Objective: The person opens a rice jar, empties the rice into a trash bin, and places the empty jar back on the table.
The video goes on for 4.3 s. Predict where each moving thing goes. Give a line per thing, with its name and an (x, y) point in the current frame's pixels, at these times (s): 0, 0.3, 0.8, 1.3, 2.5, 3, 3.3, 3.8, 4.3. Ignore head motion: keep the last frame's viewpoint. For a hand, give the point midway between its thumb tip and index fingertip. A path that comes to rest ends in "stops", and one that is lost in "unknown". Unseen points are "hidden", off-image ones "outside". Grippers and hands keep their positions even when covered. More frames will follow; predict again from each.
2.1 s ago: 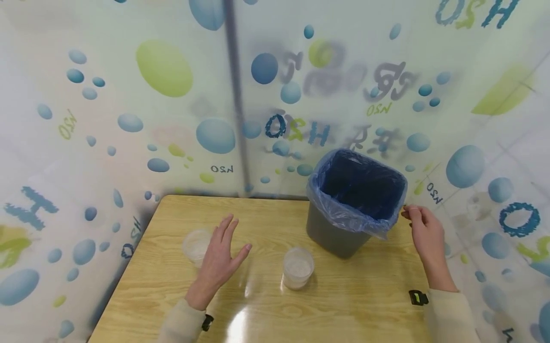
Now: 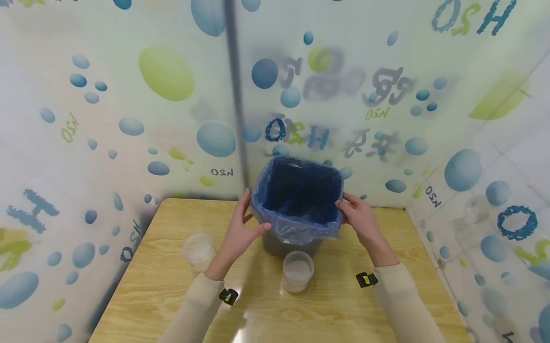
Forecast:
left hand: (254, 206) (253, 207) (253, 210) (252, 212) (239, 241) (245, 249) stops
right hand: (334, 197) (327, 194) (327, 190) (339, 189) (333, 239) (310, 261) (301, 269) (294, 269) (295, 270)

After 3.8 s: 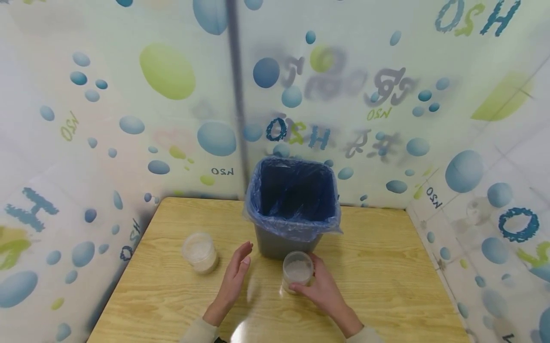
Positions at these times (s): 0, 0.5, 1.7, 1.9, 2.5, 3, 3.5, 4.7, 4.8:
clear plastic rice jar: (297, 273) (297, 276) (295, 264) (297, 260) (298, 254) (297, 253) (287, 253) stops
clear plastic jar lid: (297, 267) (300, 269) (313, 261) (314, 257) (315, 252) (314, 252) (304, 250) stops
left hand: (244, 250) (247, 252) (281, 267) (285, 265) (291, 256) (289, 254) (280, 254) stops
right hand: (294, 269) (295, 270) (305, 262) (306, 258) (307, 251) (307, 249) (314, 248) (292, 241) (293, 242)

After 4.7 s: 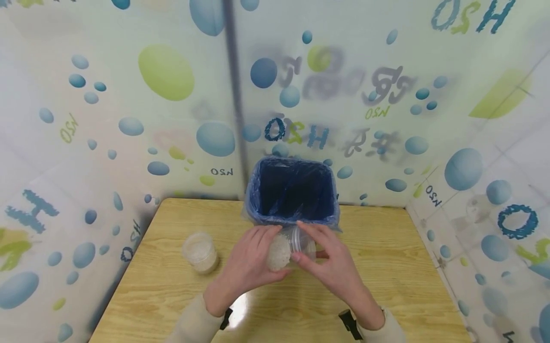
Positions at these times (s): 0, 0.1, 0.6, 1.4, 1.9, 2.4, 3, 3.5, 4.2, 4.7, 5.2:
clear plastic rice jar: (286, 249) (287, 249) (285, 251) (286, 247) (286, 247) (287, 250) (286, 251) (285, 252) (286, 256) (285, 261) (287, 251)
left hand: (281, 249) (282, 249) (280, 250) (284, 246) (284, 246) (285, 250) (286, 250) (286, 252) (290, 256) (289, 261) (291, 249)
right hand: (291, 239) (291, 241) (289, 248) (288, 239) (286, 232) (289, 239) (288, 242) (287, 247) (289, 251) (287, 257) (290, 247)

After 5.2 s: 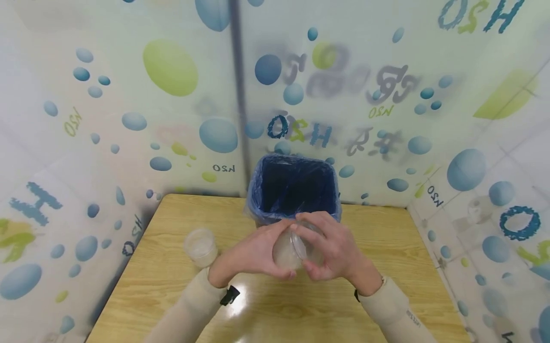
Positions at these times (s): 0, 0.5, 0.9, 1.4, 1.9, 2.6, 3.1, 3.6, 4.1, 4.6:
clear plastic rice jar: (289, 249) (291, 242) (291, 240) (290, 245) (287, 243) (287, 240) stops
left hand: (293, 247) (291, 241) (290, 241) (291, 243) (288, 241) (287, 240) (284, 236) stops
right hand: (292, 245) (295, 225) (293, 224) (291, 231) (288, 236) (299, 233) (294, 222) (289, 228) (293, 239) (296, 244)

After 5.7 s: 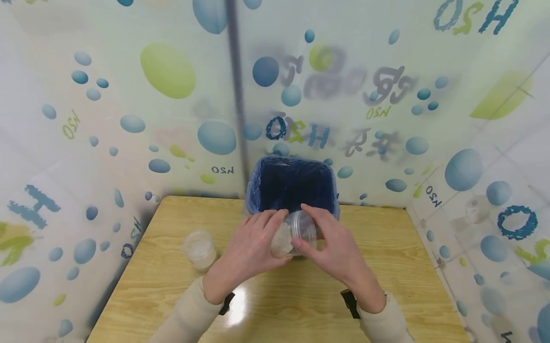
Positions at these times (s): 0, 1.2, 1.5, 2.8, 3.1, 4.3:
clear plastic jar lid: (303, 232) (306, 234) (307, 231) (305, 234) (306, 233) (349, 230)
right hand: (291, 223) (299, 226) (298, 218) (296, 234) (297, 236) (340, 230)

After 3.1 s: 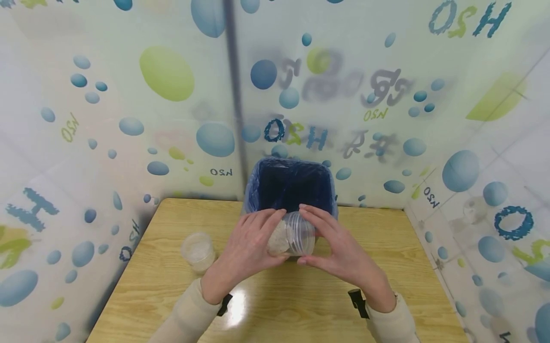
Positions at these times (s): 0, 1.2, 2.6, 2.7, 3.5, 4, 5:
clear plastic rice jar: (283, 236) hidden (269, 227) (268, 227) (264, 223) (259, 219) (248, 219)
clear plastic jar lid: (303, 233) (346, 231) (353, 266) (353, 267) stops
right hand: (295, 237) (338, 231) (346, 262) (345, 264) (344, 266) (353, 234) (329, 199)

